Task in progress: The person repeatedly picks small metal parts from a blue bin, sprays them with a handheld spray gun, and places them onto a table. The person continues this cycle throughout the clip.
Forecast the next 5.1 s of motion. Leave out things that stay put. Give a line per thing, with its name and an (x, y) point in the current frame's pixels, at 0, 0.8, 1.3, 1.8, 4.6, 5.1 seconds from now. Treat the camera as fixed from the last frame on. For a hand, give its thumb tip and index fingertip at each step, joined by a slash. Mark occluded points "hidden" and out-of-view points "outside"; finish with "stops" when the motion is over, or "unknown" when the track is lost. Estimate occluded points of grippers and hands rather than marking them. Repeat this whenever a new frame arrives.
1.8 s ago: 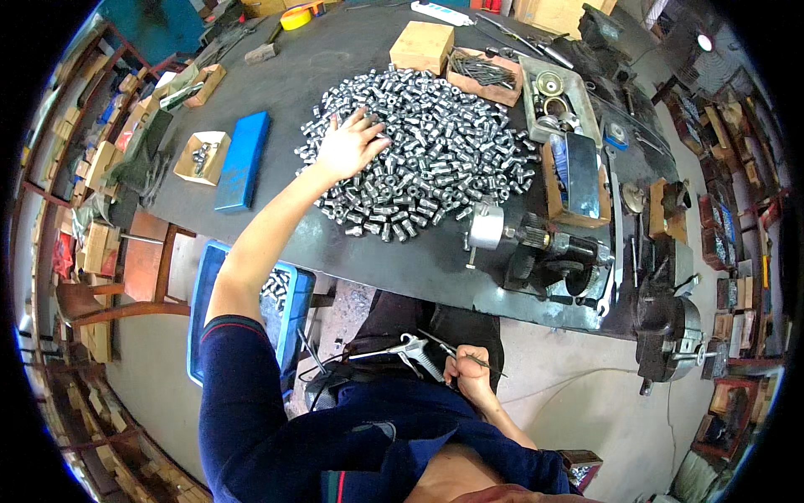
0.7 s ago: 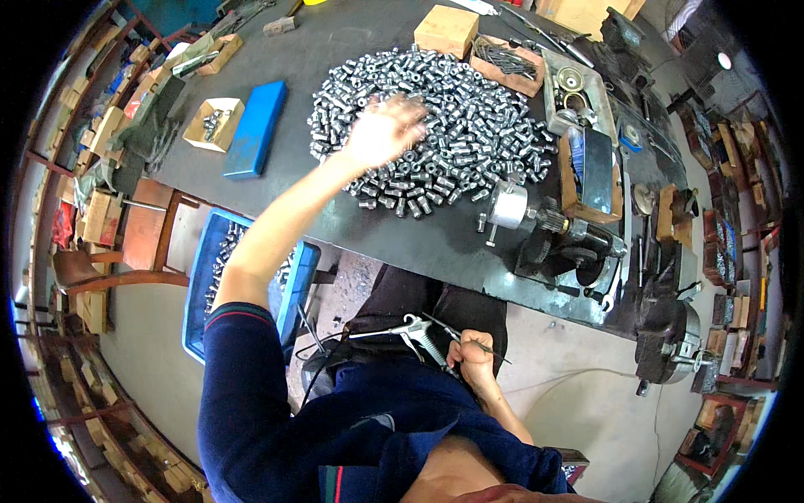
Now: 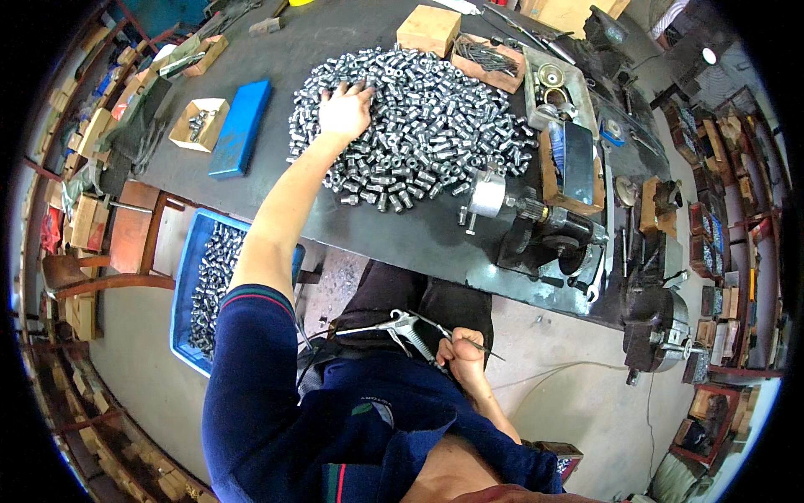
long thin metal file: (460, 337) (461, 337) (459, 332) (485, 367) hidden hidden
left hand: (367, 102)/(369, 89) (295, 117)/(314, 119) (322, 170)/(382, 186) (337, 163)/(385, 195) (242, 123)/(291, 87) unknown
right hand: (452, 343)/(464, 353) (454, 339)/(460, 348) (452, 332)/(465, 343) (491, 383)/(497, 389) unknown

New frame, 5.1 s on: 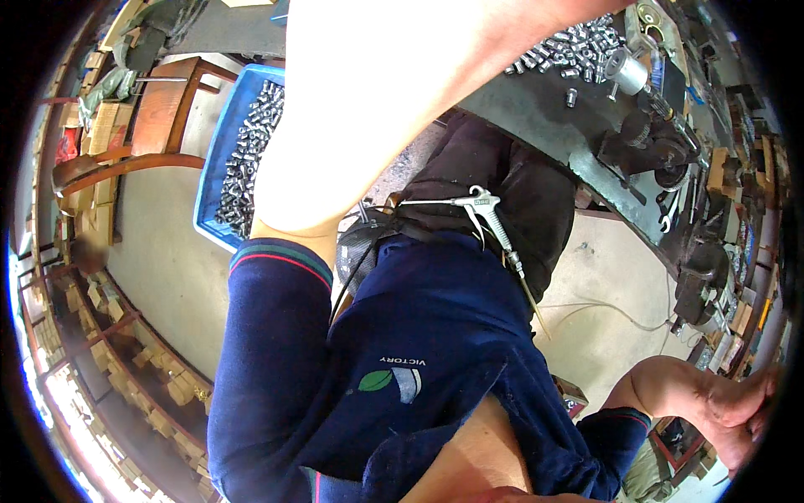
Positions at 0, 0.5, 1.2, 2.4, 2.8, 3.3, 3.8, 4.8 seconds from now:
long thin metal file: hidden hidden (562, 242) (519, 210) (510, 209) (515, 205) (516, 209) (523, 230)
short dark plug gauge: hidden hidden hidden (491, 196) (486, 197) (494, 190) (496, 193) (495, 227)
small metal fitting: hidden hidden (272, 191) (461, 176) (467, 180) (475, 172) (480, 176) (439, 153)

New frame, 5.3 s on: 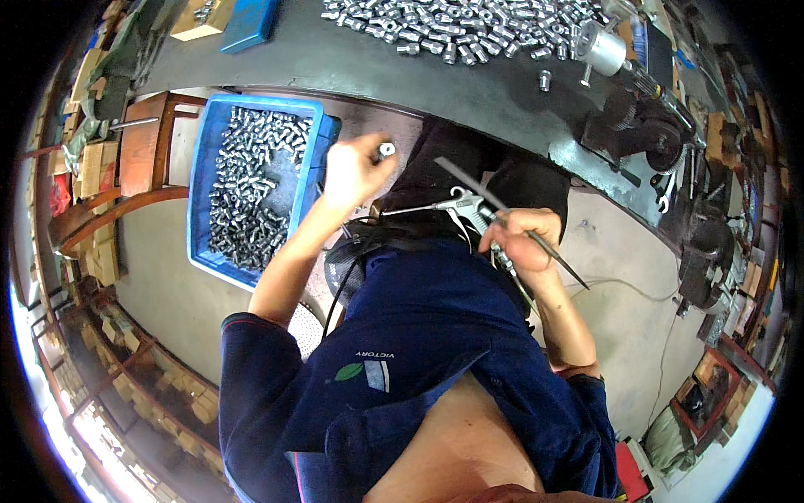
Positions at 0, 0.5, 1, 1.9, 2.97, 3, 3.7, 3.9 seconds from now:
long thin metal file: (515, 220) (499, 196) (513, 236) (505, 258) (541, 284) (552, 283) (596, 331) (559, 314)
silver air spray gun: (466, 206) (466, 206) (486, 240) (472, 247) (504, 276) (518, 274) (575, 315) (532, 300)
small metal fitting: (384, 151) (431, 182) (479, 206) (400, 172) (383, 159) (383, 157) (390, 155) (395, 152)
left hand: (393, 155)/(388, 142) (432, 186)/(435, 178) (485, 210)/(490, 206) (403, 154)/(406, 167) (385, 142)/(392, 157) (384, 143)/(391, 157) (392, 138)/(400, 151) (395, 137)/(404, 149)
right hand: (495, 233)/(520, 246) (486, 197)/(491, 201) (497, 235)/(507, 250) (492, 256)/(500, 263) (537, 296)/(542, 301) (543, 296)/(548, 301) (587, 335)/(584, 337) (549, 316)/(552, 325)

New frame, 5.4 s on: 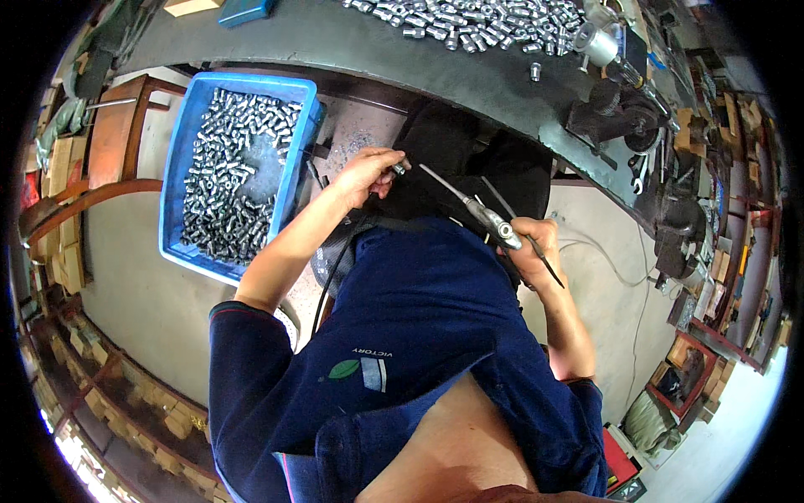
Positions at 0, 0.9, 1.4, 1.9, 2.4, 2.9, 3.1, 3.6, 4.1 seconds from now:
long thin metal file: (524, 231) (482, 211) (487, 200) (498, 190) (510, 173) (522, 206) (517, 208) (522, 179) (547, 179)
silver air spray gun: (494, 223) (447, 206) (446, 183) stops
short dark plug gauge: hidden hidden (463, 189) (471, 179) (485, 161) (498, 210) (490, 208) (504, 180) (526, 171)
small metal fitting: (398, 169) (361, 153) (419, 154) (456, 158) (462, 146) (413, 126) (417, 128) (430, 104) (484, 14)
left hand: (402, 154)/(407, 168) (363, 139)/(371, 152) (422, 131)/(432, 154) (465, 156)/(472, 158) (471, 160)/(478, 149) (416, 133)/(420, 113) (421, 137)/(423, 115) (430, 111)/(433, 95) (489, 29)/(492, 16)
right hand: (507, 234)/(512, 244) (470, 225)/(481, 228) (474, 218)/(487, 219) (475, 209)/(489, 207) (488, 174)/(496, 197) (515, 238)/(529, 238) (504, 229)/(524, 237) (516, 193)/(527, 213) (539, 187)/(540, 208)

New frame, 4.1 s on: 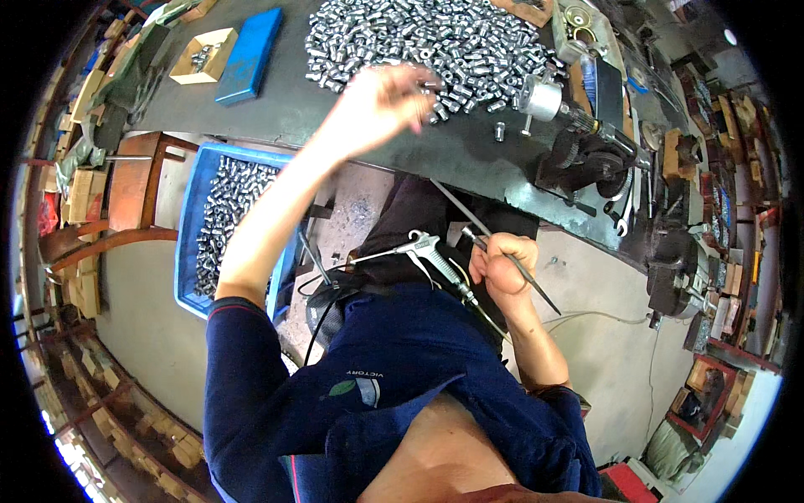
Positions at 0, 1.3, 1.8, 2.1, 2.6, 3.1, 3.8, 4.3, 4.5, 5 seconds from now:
long thin metal file: (499, 245) (444, 243) (453, 247) (449, 250) (456, 252) (456, 251) (460, 276) (445, 249) (480, 261) (473, 265)
short dark plug gauge: (477, 240) (433, 245) (438, 248) (431, 252) (425, 245) (431, 241) (433, 280) (419, 240) (456, 262) (451, 266)
small metal fitting: hidden hidden (253, 227) (298, 195) (394, 236) (412, 229) (378, 213) (386, 205) (352, 157) (363, 23)
left hand: (431, 103)/(437, 87) (264, 232)/(251, 235) (253, 224)/(256, 223) (282, 196)/(300, 185) (389, 213)/(400, 233) (419, 236)/(423, 222) (379, 220)/(381, 202) (384, 215)/(387, 194) (357, 160)/(353, 145) (374, 31)/(368, 17)
right hand: (486, 256)/(497, 272) (445, 250)/(465, 267) (451, 255)/(468, 271) (443, 264)/(461, 275) (433, 270)/(463, 268) (440, 267)/(453, 268) (440, 291)/(473, 299) (428, 262)/(446, 263) (463, 273)/(487, 279) (456, 271)/(480, 290)

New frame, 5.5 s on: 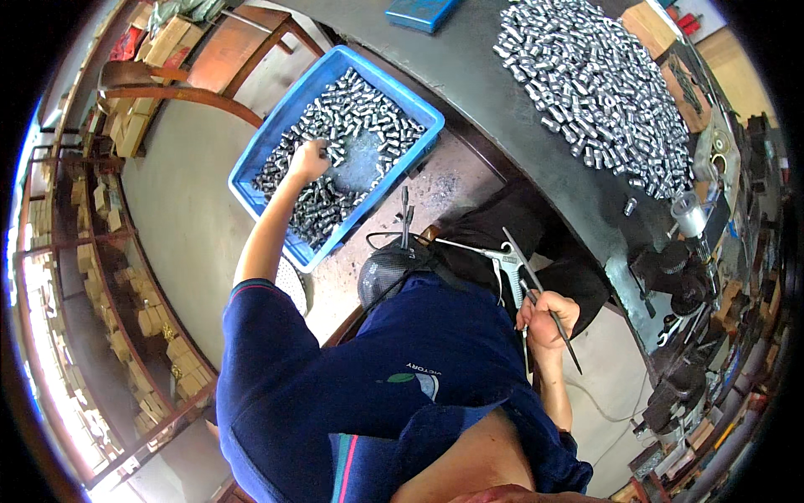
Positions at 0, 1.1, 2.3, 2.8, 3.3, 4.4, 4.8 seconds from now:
long thin metal file: (545, 299) (543, 300) (537, 288) (558, 304) (532, 294) (544, 265) (578, 297)
short dark plug gauge: (529, 294) (527, 295) (523, 267) (540, 294) (509, 264) (525, 245) (561, 284)
small metal fitting: hidden (362, 126) (511, 251) (494, 210) (502, 225) (525, 224) (571, 88)
left hand: (326, 159)/(329, 145) (353, 125)/(363, 119) (520, 251)/(512, 252) (499, 218)/(504, 205) (498, 232)/(512, 220) (519, 232)/(534, 218) (574, 103)/(575, 85)
right hand: (530, 306)/(541, 323) (527, 305)/(536, 323) (511, 291)/(532, 299) (543, 300)/(550, 325) (509, 289)/(528, 295) (525, 272)/(540, 278) (559, 303)/(569, 317)

